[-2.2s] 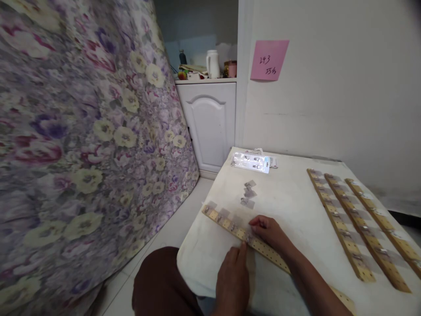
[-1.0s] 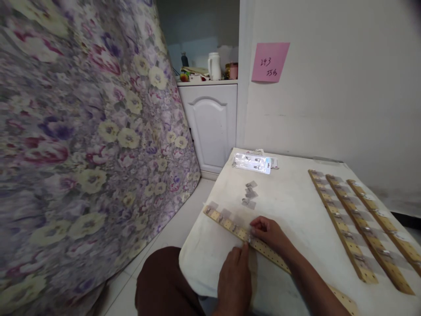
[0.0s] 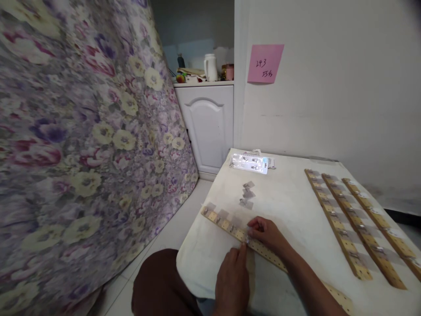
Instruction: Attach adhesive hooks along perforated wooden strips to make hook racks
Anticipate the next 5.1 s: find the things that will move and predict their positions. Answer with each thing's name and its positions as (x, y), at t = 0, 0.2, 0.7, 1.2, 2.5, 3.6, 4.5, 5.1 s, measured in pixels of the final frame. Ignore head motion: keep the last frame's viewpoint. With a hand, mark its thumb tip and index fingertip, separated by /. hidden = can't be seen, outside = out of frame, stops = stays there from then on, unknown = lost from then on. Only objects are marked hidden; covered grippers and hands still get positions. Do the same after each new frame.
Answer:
clear adhesive hook: (246, 204) (246, 204) (246, 204) (246, 204) (246, 204) (251, 207) (281, 245) (267, 246)
left hand: (238, 271)/(245, 246) (238, 269)/(245, 246) (238, 270)/(245, 245) (238, 270)/(245, 245) (237, 268)/(244, 245) (237, 268)/(244, 247) (240, 267)/(246, 253) (250, 276)/(256, 258)
right hand: (251, 233)/(249, 228) (251, 233)/(250, 228) (250, 233)/(249, 228) (249, 236)/(249, 228) (253, 224)/(252, 222) (259, 208)/(259, 210) (286, 234)/(287, 242) (268, 241)/(265, 240)

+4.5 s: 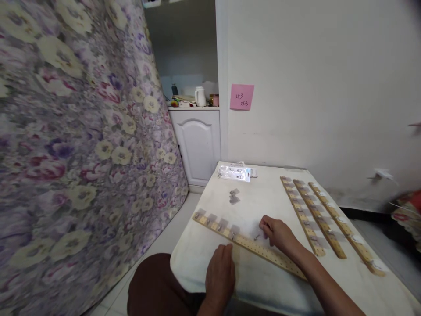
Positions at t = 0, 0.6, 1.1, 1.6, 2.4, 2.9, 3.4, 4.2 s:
clear adhesive hook: (259, 234) (248, 237) stops
left hand: (228, 260)/(232, 247) (235, 265)/(241, 250) (237, 265)/(244, 248) stops
right hand: (262, 225)/(263, 232) (249, 234)/(247, 234) (249, 234)/(246, 234) (249, 233)/(246, 233) (249, 233)/(247, 233) (248, 236)/(246, 233) (248, 238)/(246, 233) (248, 235)/(246, 230)

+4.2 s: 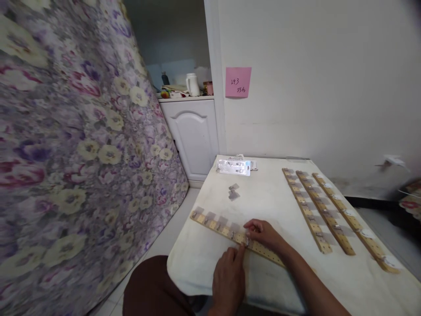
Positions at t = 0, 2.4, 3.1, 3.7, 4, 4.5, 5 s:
clear adhesive hook: (234, 196) (242, 188) (272, 230) (282, 236) (282, 257) (280, 268) (269, 251)
clear adhesive hook: hidden (241, 188) (267, 223) (263, 230) stops
right hand: (248, 234)/(245, 229) (249, 193)/(246, 194) (276, 233)/(278, 236) (283, 242)/(287, 250) (283, 259)/(286, 266) (281, 255)/(279, 254) (271, 242)/(270, 246)

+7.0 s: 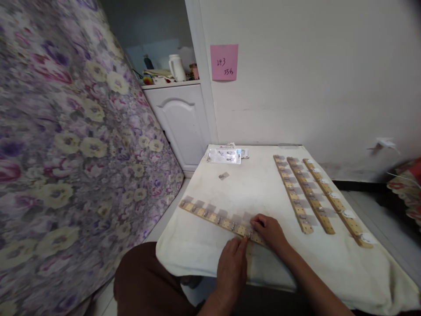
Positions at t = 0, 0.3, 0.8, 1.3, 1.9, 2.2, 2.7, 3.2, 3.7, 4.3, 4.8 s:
clear adhesive hook: (248, 216) (248, 216) (248, 216) (248, 216) (248, 216) (248, 216) (248, 211) (257, 220) (266, 249) (271, 242) (268, 235)
left hand: (240, 256)/(249, 238) (241, 256)/(249, 238) (241, 256)/(249, 238) (240, 257)/(249, 238) (239, 257)/(248, 237) (239, 255)/(247, 241) (239, 257)/(248, 246) (249, 251)/(253, 248) (264, 249)/(267, 267) (265, 257)/(268, 266) (260, 265)/(266, 250)
right hand: (254, 222)/(252, 226) (254, 222)/(252, 226) (252, 225)/(252, 225) (251, 228)/(252, 223) (268, 216)/(266, 219) (268, 217)/(265, 216) (259, 217)/(257, 218) (267, 231)/(267, 233) (272, 242)/(271, 239) (275, 236)/(276, 235) (272, 230)/(272, 230)

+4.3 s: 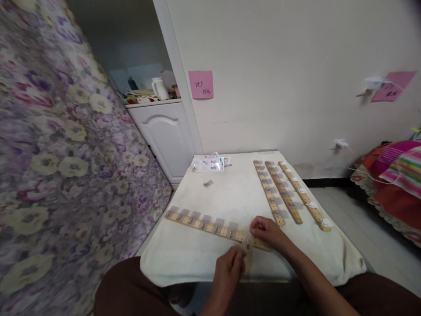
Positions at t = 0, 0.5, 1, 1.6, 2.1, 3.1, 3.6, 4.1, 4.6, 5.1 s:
left hand: (242, 252)/(247, 261) (240, 262)/(245, 248) (238, 266)/(246, 244) (238, 265)/(246, 244) (238, 266)/(246, 244) (239, 264)/(246, 244) (239, 264)/(246, 244) (238, 263)/(245, 243) (214, 218)/(218, 213) (206, 183)/(203, 183)
right hand: (252, 233)/(253, 232) (251, 229)/(251, 229) (252, 230)/(252, 230) (252, 229)/(252, 229) (252, 229)/(252, 229) (250, 236)/(252, 229) (250, 236)/(251, 229) (255, 227)/(253, 228) (258, 221)/(254, 222) (256, 219)/(254, 220)

